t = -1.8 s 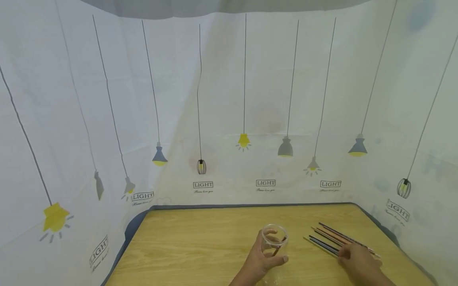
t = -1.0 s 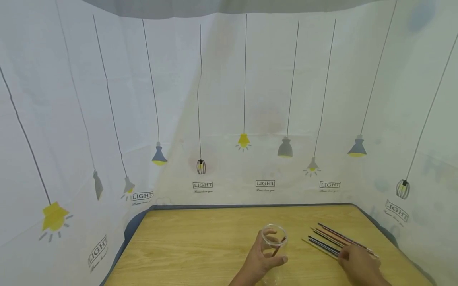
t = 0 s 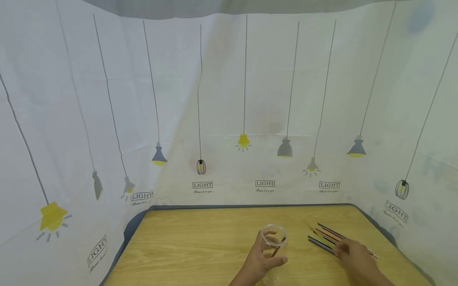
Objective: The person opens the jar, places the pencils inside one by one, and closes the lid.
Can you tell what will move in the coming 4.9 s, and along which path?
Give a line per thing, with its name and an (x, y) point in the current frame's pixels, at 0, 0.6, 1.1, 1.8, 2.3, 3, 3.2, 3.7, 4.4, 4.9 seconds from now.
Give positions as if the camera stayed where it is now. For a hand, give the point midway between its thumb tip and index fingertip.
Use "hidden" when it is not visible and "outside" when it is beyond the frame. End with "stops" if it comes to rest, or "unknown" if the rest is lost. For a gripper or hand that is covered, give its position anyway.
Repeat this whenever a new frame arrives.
yellow pencil: (323, 239) (311, 214) (295, 203) (280, 199) (277, 203) (266, 249) stops
right hand: (330, 246) (311, 222) (293, 214) (278, 208) (274, 211) (276, 212) (276, 212) (280, 211) (295, 214) (309, 225)

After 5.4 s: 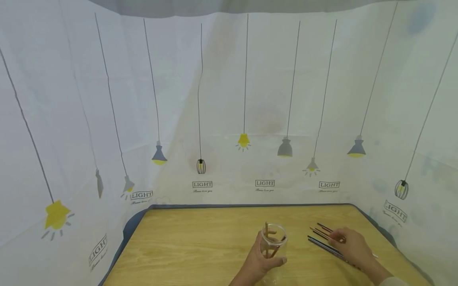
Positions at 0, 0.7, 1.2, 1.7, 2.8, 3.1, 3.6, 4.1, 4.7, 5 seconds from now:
dark gray pencil: (328, 246) (328, 246) (328, 246) (328, 246) (328, 246) (327, 243) (322, 232) (316, 223) (315, 210) (313, 206)
right hand: (324, 234) (338, 249) (340, 252) (336, 253) (337, 255) (336, 252) (328, 238) (318, 226) (313, 213) (310, 209)

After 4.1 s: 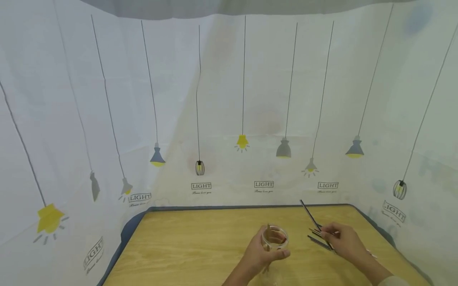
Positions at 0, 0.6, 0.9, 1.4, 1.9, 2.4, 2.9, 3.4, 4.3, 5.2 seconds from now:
dark gray pencil: (316, 224) (314, 211) (312, 207) (302, 201) (295, 197) (288, 197) (283, 203) (282, 207) (270, 245) (269, 249)
right hand: (317, 227) (312, 214) (309, 210) (300, 205) (293, 202) (286, 202) (282, 208) (280, 210) (285, 210) (288, 211)

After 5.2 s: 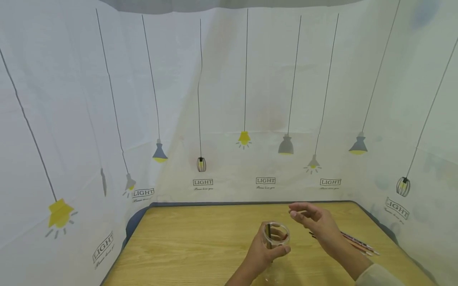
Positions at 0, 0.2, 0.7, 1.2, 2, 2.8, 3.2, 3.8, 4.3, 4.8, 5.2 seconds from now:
dark blue pencil: (332, 246) (332, 246) (332, 246) (332, 246) (332, 246) (332, 246) (333, 244) (327, 228) (325, 221) (316, 210) (307, 204)
right hand: (289, 207) (291, 207) (310, 211) (333, 224) (341, 249) (343, 251) (343, 249) (332, 233) (323, 224) (310, 216) (302, 211)

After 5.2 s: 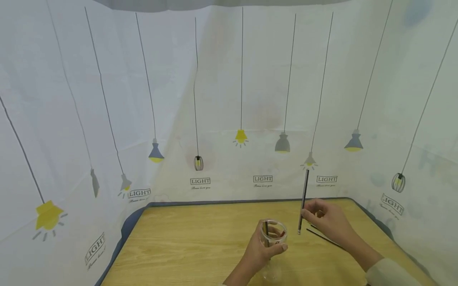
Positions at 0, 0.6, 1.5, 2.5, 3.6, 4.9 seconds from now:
dark blue pencil: (303, 202) (292, 199) (283, 208) (268, 243) stops
right hand: (299, 209) (288, 206) (280, 216) (280, 215) (283, 216) (326, 225)

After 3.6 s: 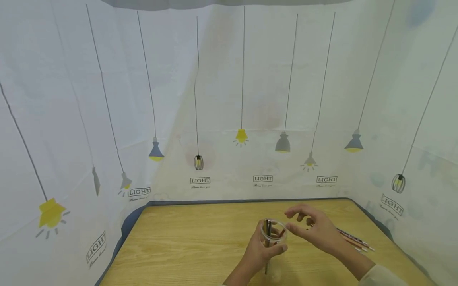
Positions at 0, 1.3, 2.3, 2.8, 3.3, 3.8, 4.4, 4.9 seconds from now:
right hand: (283, 216) (326, 225) (348, 248) (349, 249) (347, 250) (343, 245) (345, 249) (339, 247)

